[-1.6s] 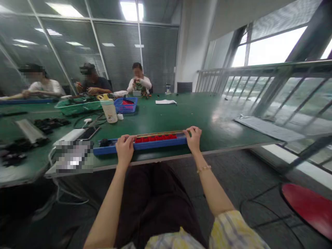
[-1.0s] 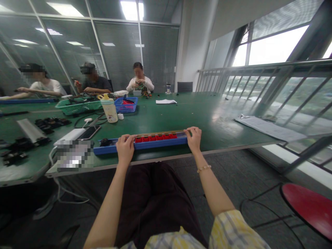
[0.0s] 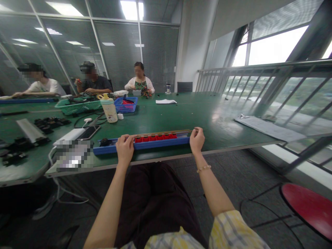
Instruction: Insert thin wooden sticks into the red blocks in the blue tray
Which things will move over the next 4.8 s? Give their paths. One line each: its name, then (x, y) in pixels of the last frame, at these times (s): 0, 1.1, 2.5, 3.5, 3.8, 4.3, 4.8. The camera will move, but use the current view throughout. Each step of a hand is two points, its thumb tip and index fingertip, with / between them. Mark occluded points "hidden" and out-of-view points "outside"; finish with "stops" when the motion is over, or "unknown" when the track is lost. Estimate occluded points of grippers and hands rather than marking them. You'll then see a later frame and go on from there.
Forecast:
thin wooden stick: (162, 131) (162, 132) (163, 132) (165, 131) (166, 131) (172, 131) (178, 131)
right hand: (195, 130)/(195, 128) (191, 130)/(189, 131) (193, 129)/(189, 129) (195, 128)/(190, 129) (196, 129)/(192, 128) (198, 130)/(199, 128) (203, 131)/(206, 131)

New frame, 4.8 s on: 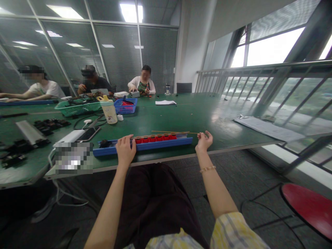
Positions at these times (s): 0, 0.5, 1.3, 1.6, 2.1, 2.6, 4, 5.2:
thin wooden stick: (177, 132) (181, 133) (187, 128) (186, 132) (183, 129) (186, 133) stops
right hand: (203, 132)/(206, 131) (207, 135)/(210, 132) (211, 137)/(213, 133) (207, 135)/(213, 133) (198, 131)/(202, 133) (203, 138)/(204, 138) (190, 132)/(186, 131) (191, 132)/(190, 133)

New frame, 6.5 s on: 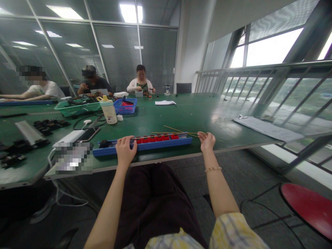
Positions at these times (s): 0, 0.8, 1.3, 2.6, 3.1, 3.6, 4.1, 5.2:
thin wooden stick: (177, 133) (182, 129) (183, 131) (185, 132) (189, 134) stops
thin wooden stick: (160, 136) (160, 136) (160, 136) (160, 136) (160, 136) (160, 134) (161, 134) (177, 133)
right hand: (208, 133)/(208, 133) (212, 134)/(212, 134) (201, 131)/(209, 133) (196, 138)/(191, 136) (199, 140)/(198, 138) (191, 131)/(187, 129) (188, 132)/(186, 134) (208, 129)/(205, 132)

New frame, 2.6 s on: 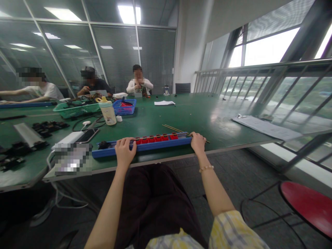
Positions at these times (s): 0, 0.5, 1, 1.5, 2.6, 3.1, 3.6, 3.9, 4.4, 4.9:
thin wooden stick: (159, 135) (159, 135) (159, 134) (160, 135) (176, 133) (180, 126) (182, 130) (182, 131) (187, 134) (189, 132)
right hand: (195, 138)/(190, 136) (198, 140)/(197, 138) (190, 131)/(186, 129) (187, 132)/(185, 134) (207, 129)/(204, 132) (211, 130)/(207, 132) (200, 131)/(203, 133) (193, 132)/(194, 135) (203, 138)/(204, 139) (204, 139)/(202, 139)

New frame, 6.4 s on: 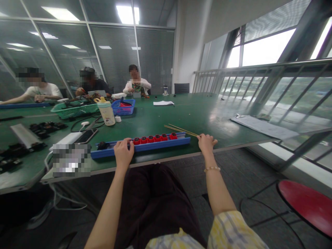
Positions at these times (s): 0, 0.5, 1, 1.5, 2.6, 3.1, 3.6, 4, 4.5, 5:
thin wooden stick: (188, 132) (187, 132) (187, 127) (175, 120) (159, 135) stops
thin wooden stick: (187, 133) (187, 133) (187, 128) (175, 121) (159, 136) stops
thin wooden stick: (188, 131) (187, 132) (187, 126) (175, 119) (159, 135) stops
left hand: (132, 142)/(132, 141) (132, 142)/(132, 141) (132, 142)/(132, 141) (132, 142)/(132, 141) (135, 143)/(136, 137) (140, 145)/(141, 138) (140, 143)/(141, 142) (138, 141)/(139, 141) (137, 141)/(137, 136) (134, 142)/(137, 137)
right hand: (199, 137)/(200, 137) (200, 138)/(198, 139) (202, 136)/(200, 136) (193, 131)/(191, 132) (182, 134)/(180, 136) (182, 135)/(179, 136) (181, 135)/(179, 135) (178, 137)/(178, 134) (180, 134)/(178, 135) (179, 134)/(177, 134)

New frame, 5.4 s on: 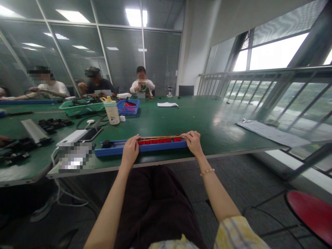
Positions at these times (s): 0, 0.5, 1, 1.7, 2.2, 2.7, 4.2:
right hand: (183, 137)/(181, 136) (183, 136)/(181, 136) (183, 136)/(183, 136) (188, 134)/(190, 135) (192, 133)/(193, 133) stops

